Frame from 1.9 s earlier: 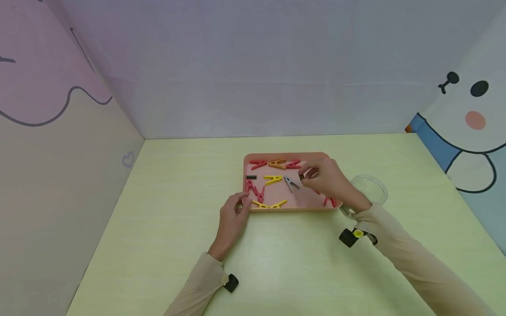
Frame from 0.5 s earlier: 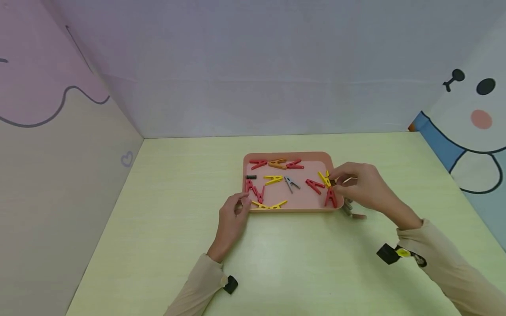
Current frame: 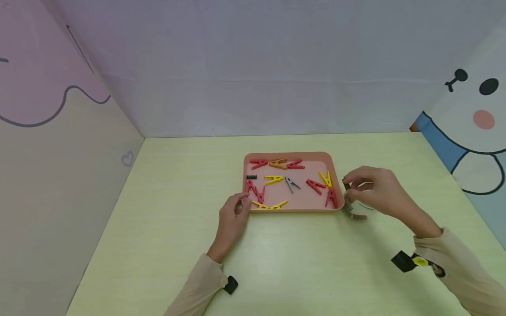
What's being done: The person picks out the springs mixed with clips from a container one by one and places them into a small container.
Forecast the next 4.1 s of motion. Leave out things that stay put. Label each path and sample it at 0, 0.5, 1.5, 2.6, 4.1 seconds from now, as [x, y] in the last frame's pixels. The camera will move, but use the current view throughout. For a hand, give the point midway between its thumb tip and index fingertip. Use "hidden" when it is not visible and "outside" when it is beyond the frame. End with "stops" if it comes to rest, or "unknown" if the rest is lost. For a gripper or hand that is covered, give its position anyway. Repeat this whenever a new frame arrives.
small black spring: [348, 186] [356, 189] [361, 195] hidden hidden
right hand: [344, 187] [355, 190] [361, 196] [352, 191] [296, 176]

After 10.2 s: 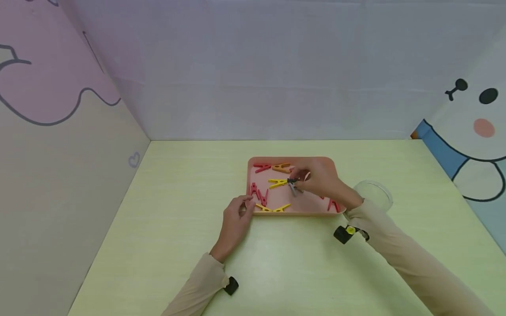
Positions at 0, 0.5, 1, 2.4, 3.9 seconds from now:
small black spring: [293, 180] [307, 183] [316, 184] [350, 189] [366, 202]
right hand: [292, 183] [307, 185] [316, 187] [352, 192] unknown

